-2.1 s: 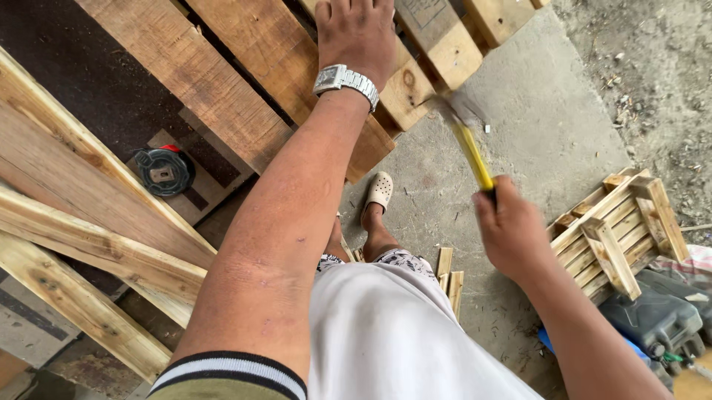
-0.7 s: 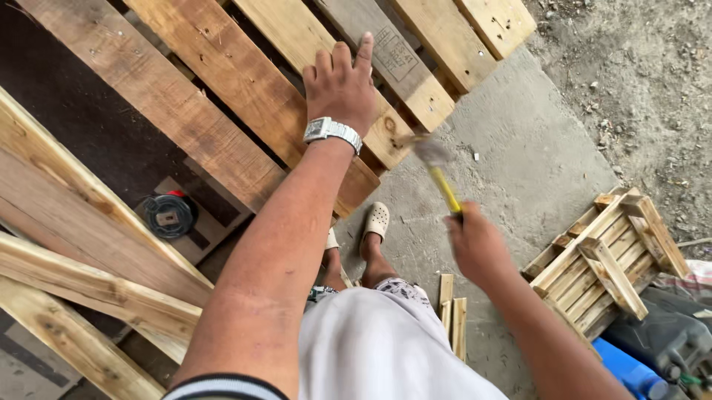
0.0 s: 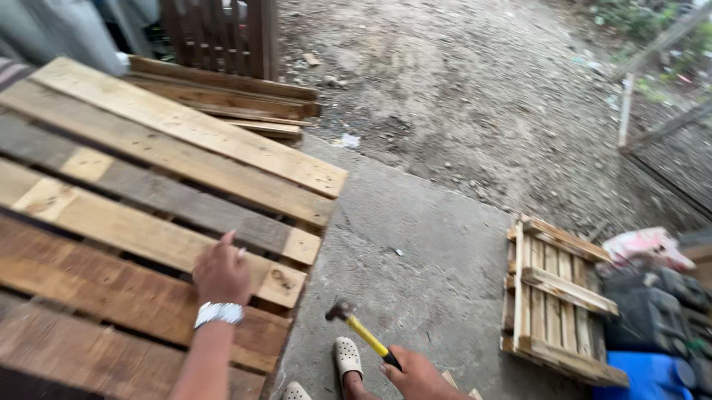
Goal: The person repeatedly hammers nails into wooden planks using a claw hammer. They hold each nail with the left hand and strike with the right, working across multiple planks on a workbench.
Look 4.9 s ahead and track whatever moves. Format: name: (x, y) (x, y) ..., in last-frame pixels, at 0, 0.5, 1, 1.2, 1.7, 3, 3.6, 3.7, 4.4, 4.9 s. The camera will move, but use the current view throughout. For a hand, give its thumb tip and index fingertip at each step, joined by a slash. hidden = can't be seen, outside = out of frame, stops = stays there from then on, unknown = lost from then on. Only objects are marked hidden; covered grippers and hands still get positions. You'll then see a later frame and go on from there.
claw hammer with yellow and black handle: (363, 331) (376, 365) (351, 358) (347, 349) (349, 356) (353, 355) (349, 350) (347, 349) (353, 354) (404, 364)
reddish-orange wooden plank: (100, 283) (100, 283) (184, 306) (187, 305) (204, 300) (222, 291) (208, 297) (212, 298) (188, 302) (157, 324)
left hand: (242, 259)/(233, 238) (248, 358)/(262, 305) (263, 366)/(281, 301) (267, 366)/(281, 301) (266, 364)/(280, 300) (275, 367)/(289, 299) (271, 368)/(285, 300) (271, 366)/(286, 298) (270, 367)/(283, 300) outside
right hand: (386, 370)/(392, 365) (405, 391)/(409, 387) (372, 391)/(377, 389) (371, 384)/(378, 389) (372, 388)/(380, 392) (374, 386)/(382, 388) (370, 382)/(376, 385) (371, 381)/(375, 383) (378, 386)/(387, 391) (429, 396)/(438, 395)

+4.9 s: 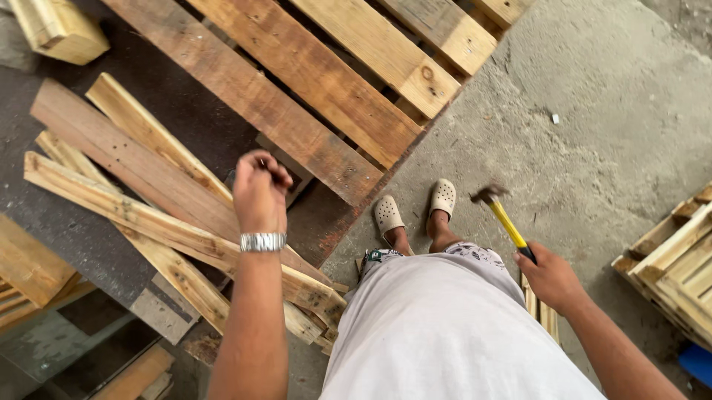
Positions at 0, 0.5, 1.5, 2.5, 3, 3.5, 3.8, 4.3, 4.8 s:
claw hammer with yellow and black handle: (504, 220) (490, 229) (421, 199) (417, 208) (454, 178) (480, 155) (472, 158) (463, 144) (474, 157)
steel nail: (270, 170) (325, 172) (356, 122) (354, 126) (379, 124) (403, 122) stops
left hand: (272, 168)/(271, 155) (325, 171)/(331, 164) (357, 125)/(362, 121) (361, 127)/(367, 124) (376, 136)/(374, 126) (406, 125)/(406, 121) (410, 124)/(408, 119) (408, 125)/(406, 120) (404, 124)/(404, 122)
right hand: (515, 256)/(524, 260) (506, 260)/(514, 262) (454, 225)/(455, 205) (451, 232)/(450, 210) (470, 215)/(473, 200) (488, 201)/(480, 193) (483, 200)/(477, 192) (480, 191)/(483, 175) (474, 189)/(479, 182)

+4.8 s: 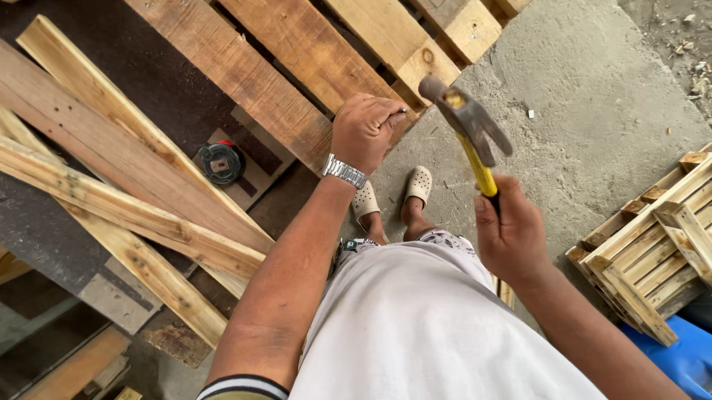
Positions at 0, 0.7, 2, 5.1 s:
claw hammer with yellow and black handle: (475, 156) (545, 138) (447, 143) (508, 38)
left hand: (401, 113)/(401, 110) (350, 82)/(335, 28) (349, 80)/(333, 27) outside
right hand: (473, 189)/(477, 181) (504, 183)/(490, 189) (478, 181)/(484, 177) (530, 56)/(543, 34)

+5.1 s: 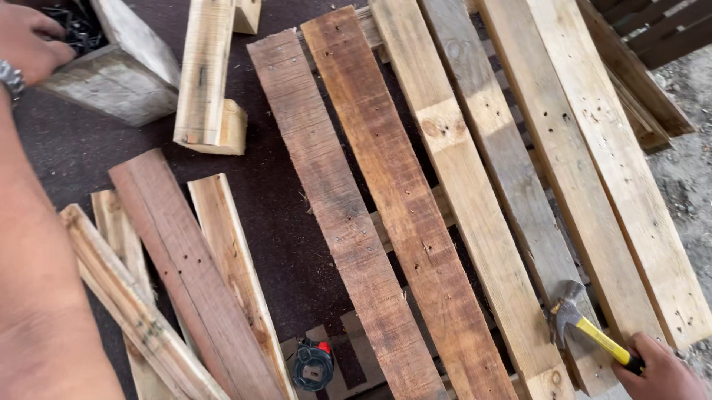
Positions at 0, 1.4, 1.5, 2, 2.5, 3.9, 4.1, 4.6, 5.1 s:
claw hammer with yellow and black handle: (595, 332) (587, 321) (587, 320) (591, 389) outside outside outside outside outside
steel nail: hidden outside outside outside outside outside outside (533, 109) (509, 84)
tan wooden plank with dark nail holes: (562, 144) (562, 144) (562, 144) (562, 144) (562, 144) (562, 144) (562, 144) (543, 58) (509, 49)
left hand: (99, 38)/(77, 23) outside outside outside outside outside outside (543, 99)/(533, 105) (514, 95)/(502, 92)

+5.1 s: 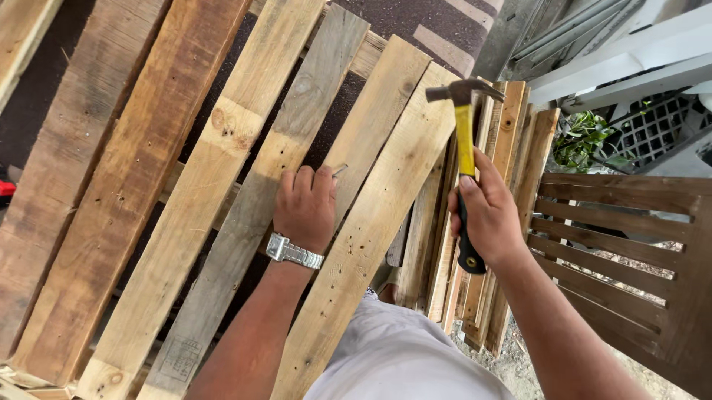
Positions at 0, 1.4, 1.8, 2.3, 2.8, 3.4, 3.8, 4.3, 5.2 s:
claw hammer with yellow and black handle: (464, 144) (445, 132) (449, 111) (438, 104) (447, 94) (503, 109) (495, 162) (517, 89) (471, 93)
steel nail: (338, 170) (194, 210) (227, 232) (90, 249) (82, 285) (351, 102) (401, 49) (405, 58) (406, 60)
tan wooden plank with dark nail holes: (356, 144) (384, 87) stops
left hand: (334, 181)/(325, 169) (196, 222)/(202, 222) (232, 240)/(233, 234) (103, 258)/(107, 260) (93, 292)/(99, 295) (359, 107)/(360, 110) (406, 56)/(402, 52) (407, 57)/(403, 53) (408, 64)/(401, 56)
right hand: (466, 181)/(467, 149) (450, 168)/(452, 131) (453, 150)/(455, 105) (446, 141)/(445, 98) (449, 127)/(447, 82) (505, 157)/(509, 108) (498, 204)/(504, 162) (509, 141)/(512, 114) (480, 145)/(478, 141)

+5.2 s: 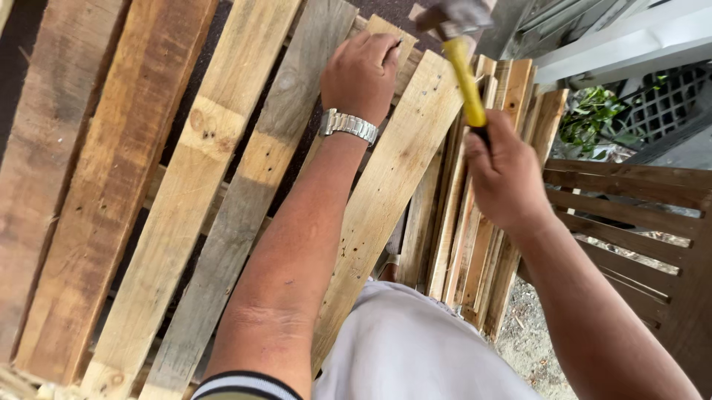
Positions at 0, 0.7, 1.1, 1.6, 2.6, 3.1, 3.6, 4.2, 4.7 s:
claw hammer with yellow and black handle: (466, 83) (465, 99) (523, 67) (677, 118) (470, 50) (475, 108) (480, 168) stops
pale yellow plank with knots: (187, 189) (187, 189) (187, 189) (187, 189) (187, 189) (187, 189) (187, 189) (170, 192) (168, 209)
left hand: (398, 49)/(390, 40) (383, 122)/(336, 83) (385, 119)/(336, 82) (383, 121)/(337, 82) (383, 119)/(340, 81) (358, 105)/(315, 73) (313, 139)/(258, 99) (253, 111)/(205, 103) (277, 120)/(226, 94)
right hand: (475, 142)/(473, 136) (473, 152)/(473, 141) (508, 145)/(503, 135) (595, 132)/(578, 106) (503, 130)/(500, 133) (482, 164)/(489, 176) (486, 210)/(492, 226) stops

